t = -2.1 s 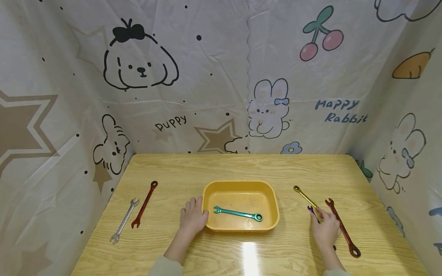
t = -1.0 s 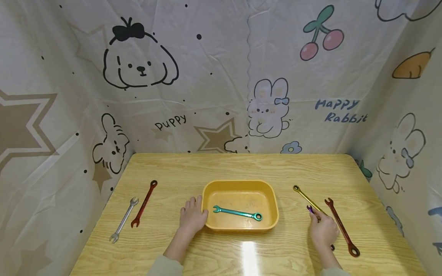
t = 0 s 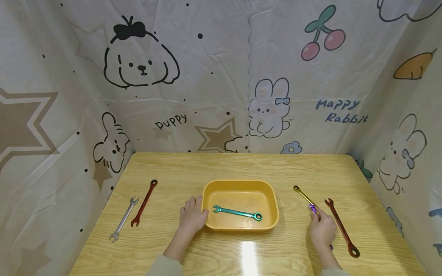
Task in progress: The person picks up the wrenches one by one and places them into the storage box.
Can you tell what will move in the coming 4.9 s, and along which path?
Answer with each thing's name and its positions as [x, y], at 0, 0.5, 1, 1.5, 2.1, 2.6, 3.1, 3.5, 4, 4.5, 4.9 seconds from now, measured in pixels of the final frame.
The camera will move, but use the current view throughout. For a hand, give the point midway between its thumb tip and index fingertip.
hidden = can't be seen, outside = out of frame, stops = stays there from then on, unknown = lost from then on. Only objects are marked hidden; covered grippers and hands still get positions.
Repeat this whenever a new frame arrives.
purple wrench: [322, 226] [322, 224] [320, 220] [317, 214] [311, 208] [302, 202] [293, 197] [284, 194] [275, 191] [266, 190] [260, 191]
right hand: [312, 208] [311, 206] [309, 202] [305, 197] [299, 192] [290, 186] [281, 181] [272, 178] [262, 177] [253, 177] [246, 179]

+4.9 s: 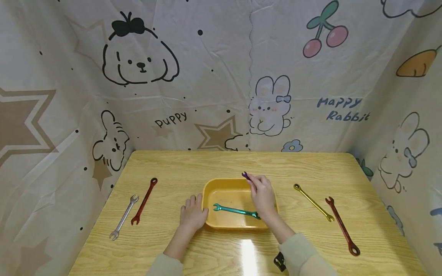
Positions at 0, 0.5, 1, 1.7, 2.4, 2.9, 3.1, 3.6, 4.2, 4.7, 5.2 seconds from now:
purple wrench: [260, 189] [252, 192] [247, 194] [242, 195] [240, 197] [240, 198] stops
right hand: [246, 177] [239, 181] [233, 185] [227, 187] [226, 191] [226, 194] [226, 194] stops

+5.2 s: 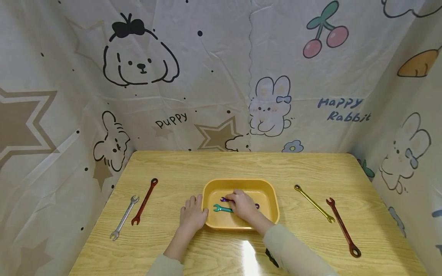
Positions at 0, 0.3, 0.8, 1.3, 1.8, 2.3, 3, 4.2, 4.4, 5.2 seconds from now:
right hand: [227, 198] [228, 199] [232, 194] [246, 184] [258, 181] [271, 182] [285, 183] [297, 187] stops

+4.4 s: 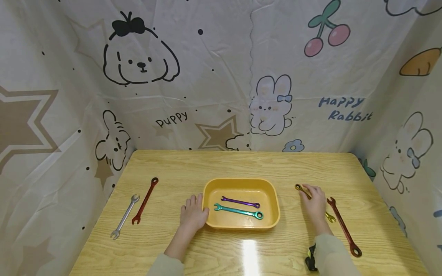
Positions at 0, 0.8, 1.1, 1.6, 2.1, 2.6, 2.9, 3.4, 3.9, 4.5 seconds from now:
gold wrench: [315, 202] [315, 202] [315, 203] [315, 203] [315, 203] [315, 203] [316, 202] [315, 201] [312, 197] [308, 191]
right hand: [299, 187] [299, 189] [299, 190] [299, 190] [299, 189] [300, 188] [301, 188] [301, 187] [298, 184] [294, 178]

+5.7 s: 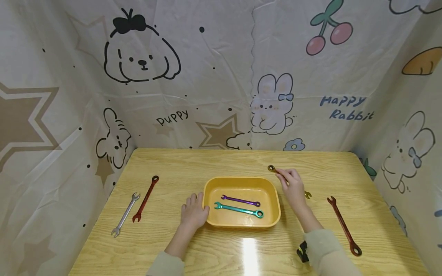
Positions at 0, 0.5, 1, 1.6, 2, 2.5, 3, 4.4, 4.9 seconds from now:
gold wrench: [289, 182] [280, 181] [271, 182] [260, 183] [254, 184] [249, 187] [245, 188] [244, 194] [244, 195]
right hand: [275, 172] [265, 172] [256, 175] [244, 179] [238, 181] [233, 186] [230, 189] [229, 194] [229, 194]

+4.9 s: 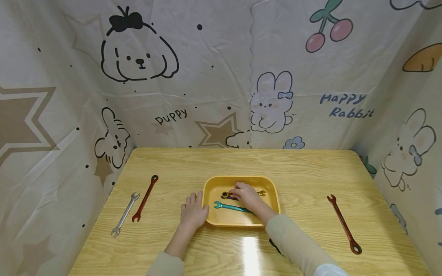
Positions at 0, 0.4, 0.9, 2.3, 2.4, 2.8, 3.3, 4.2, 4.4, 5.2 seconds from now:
right hand: [229, 193] [229, 193] [229, 193] [242, 187] [245, 186] [255, 182] [271, 180] [297, 183] [302, 184] [327, 192]

